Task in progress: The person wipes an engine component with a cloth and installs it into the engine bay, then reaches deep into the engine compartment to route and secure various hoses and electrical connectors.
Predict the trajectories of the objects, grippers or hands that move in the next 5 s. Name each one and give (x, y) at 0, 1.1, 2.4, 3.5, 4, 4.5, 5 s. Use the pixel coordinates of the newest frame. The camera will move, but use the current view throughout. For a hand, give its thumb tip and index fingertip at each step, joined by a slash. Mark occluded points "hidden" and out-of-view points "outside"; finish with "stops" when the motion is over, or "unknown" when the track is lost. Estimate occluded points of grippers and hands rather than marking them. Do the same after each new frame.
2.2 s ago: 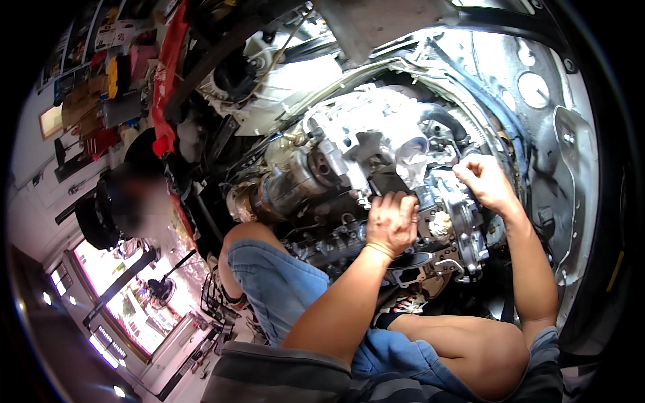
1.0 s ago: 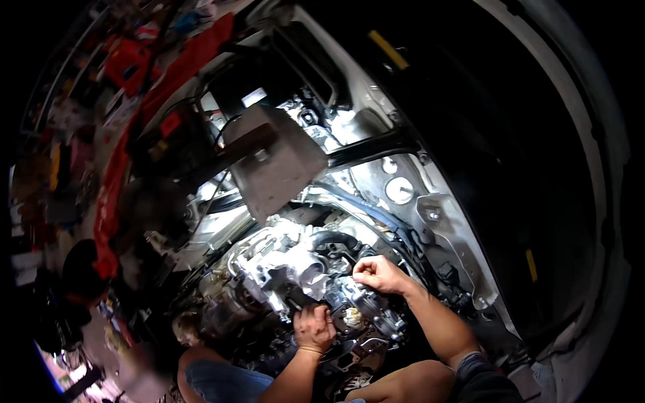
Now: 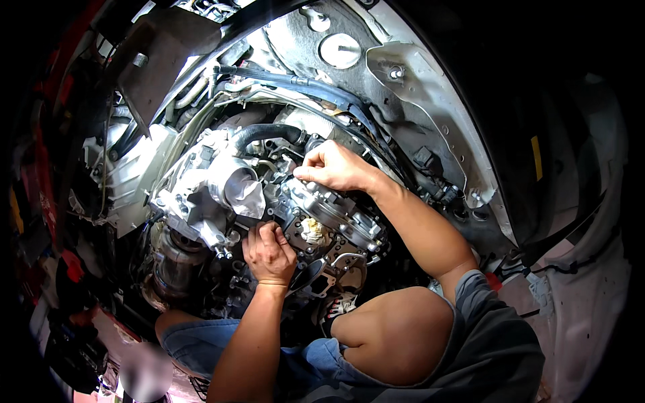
small metal bolt: (295, 171) (308, 164) (308, 160) (305, 160) (308, 161) (305, 163) (301, 168)
right hand: (301, 176)/(308, 178) (309, 169)/(314, 173) (310, 166)/(320, 172) (308, 166)/(311, 169) (307, 165)/(316, 172) (305, 168)/(313, 173) (304, 171)/(313, 175)

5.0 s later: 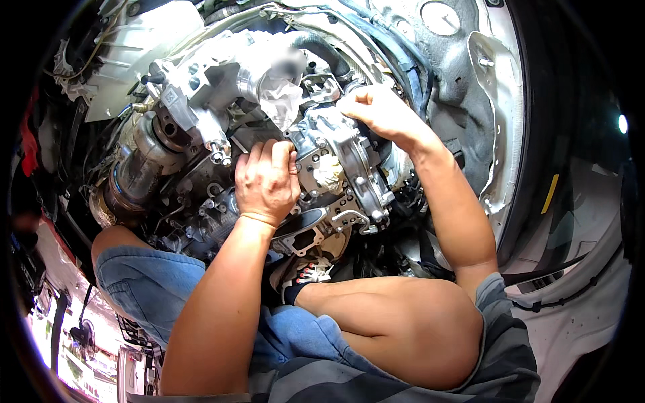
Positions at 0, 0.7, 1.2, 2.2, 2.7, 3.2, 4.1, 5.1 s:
small metal bolt: hidden hidden (386, 197) (384, 196) (384, 198) (385, 199) (387, 195) (373, 202)
left hand: (290, 153)/(287, 150) (290, 150)/(288, 148) (283, 148)/(281, 144) (282, 144)/(278, 139) (282, 143)/(276, 138) unknown
right hand: (340, 106)/(345, 115) (359, 127)/(360, 127) (389, 202)/(384, 200) (386, 203)/(387, 205) (388, 203)/(389, 212) (389, 202)/(386, 214) (387, 199)/(388, 213) (375, 208)/(371, 206)

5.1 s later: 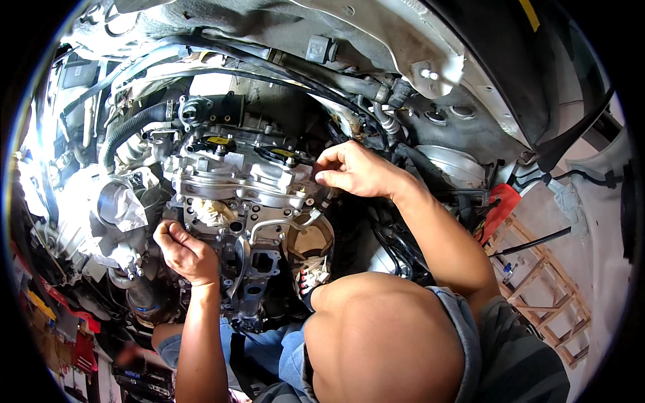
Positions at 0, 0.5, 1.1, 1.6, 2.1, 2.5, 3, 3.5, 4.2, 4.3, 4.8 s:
left hand: (172, 224)/(171, 221) (171, 229)/(172, 227) (169, 234)/(173, 232) (170, 235)/(173, 233) (169, 236)/(171, 233) stops
right hand: (318, 180)/(318, 177) (313, 181)/(322, 182) (314, 183)/(319, 184) (314, 183)/(322, 186) (313, 180)/(323, 187) (311, 186)/(320, 191) (314, 188)/(316, 188) (313, 186)/(317, 187) (313, 182)/(320, 186) (313, 189)/(317, 190) (313, 188)/(320, 192)

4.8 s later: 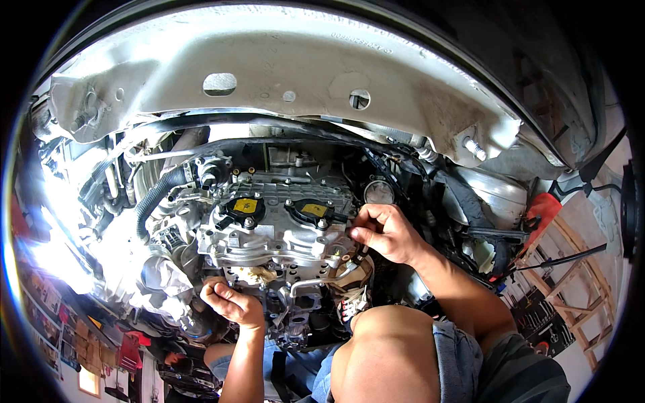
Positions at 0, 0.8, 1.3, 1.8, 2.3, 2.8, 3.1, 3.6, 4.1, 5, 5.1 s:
small metal bolt: hidden hidden (348, 204) (346, 199) (345, 197) (344, 191) (345, 194) (344, 197) (347, 198) hidden hidden
right hand: (351, 233)/(359, 235) (359, 203)/(358, 208) (351, 208)/(355, 205) (350, 204)/(363, 209) (349, 199)/(363, 210) (348, 197)/(362, 203) (351, 199)/(362, 205) (355, 202)/(362, 207) (350, 203)/(364, 208) (351, 189)/(351, 188) (351, 190)/(350, 189)

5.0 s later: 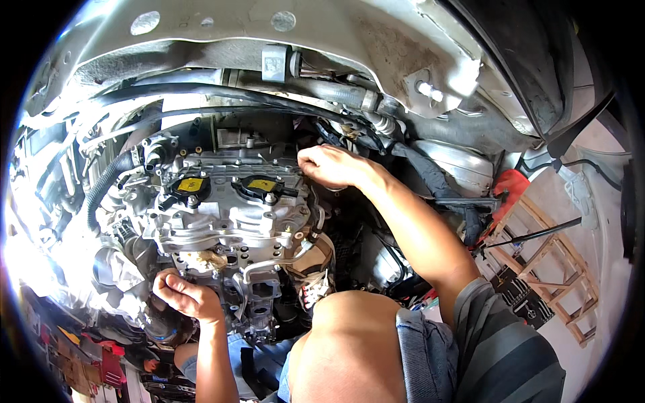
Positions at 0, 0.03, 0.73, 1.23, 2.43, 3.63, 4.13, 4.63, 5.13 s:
right hand: (306, 169)/(305, 169) (305, 170)/(304, 170) (296, 167)/(305, 172) (298, 169)/(309, 174) (299, 170)/(309, 175) (303, 173)/(314, 179) (276, 164)/(283, 161) (271, 159)/(286, 161) (273, 157)/(288, 162)

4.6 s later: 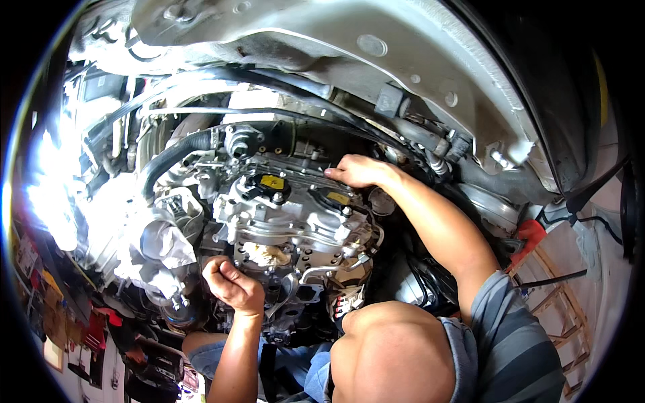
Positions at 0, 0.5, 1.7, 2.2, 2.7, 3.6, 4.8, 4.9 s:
left hand: (222, 261)/(223, 261) (223, 258)/(226, 257) (224, 248)/(221, 245) (228, 245)/(224, 242) (228, 246)/(224, 244) (226, 257)/(226, 256) (223, 264)/(225, 264) (223, 264)/(224, 264)
right hand: (327, 173)/(338, 178) (330, 172)/(341, 179) (336, 169)/(334, 177) (338, 166)/(339, 172) (337, 166)/(339, 174) (337, 176)/(339, 178) (329, 178)/(339, 183) (328, 168)/(341, 173)

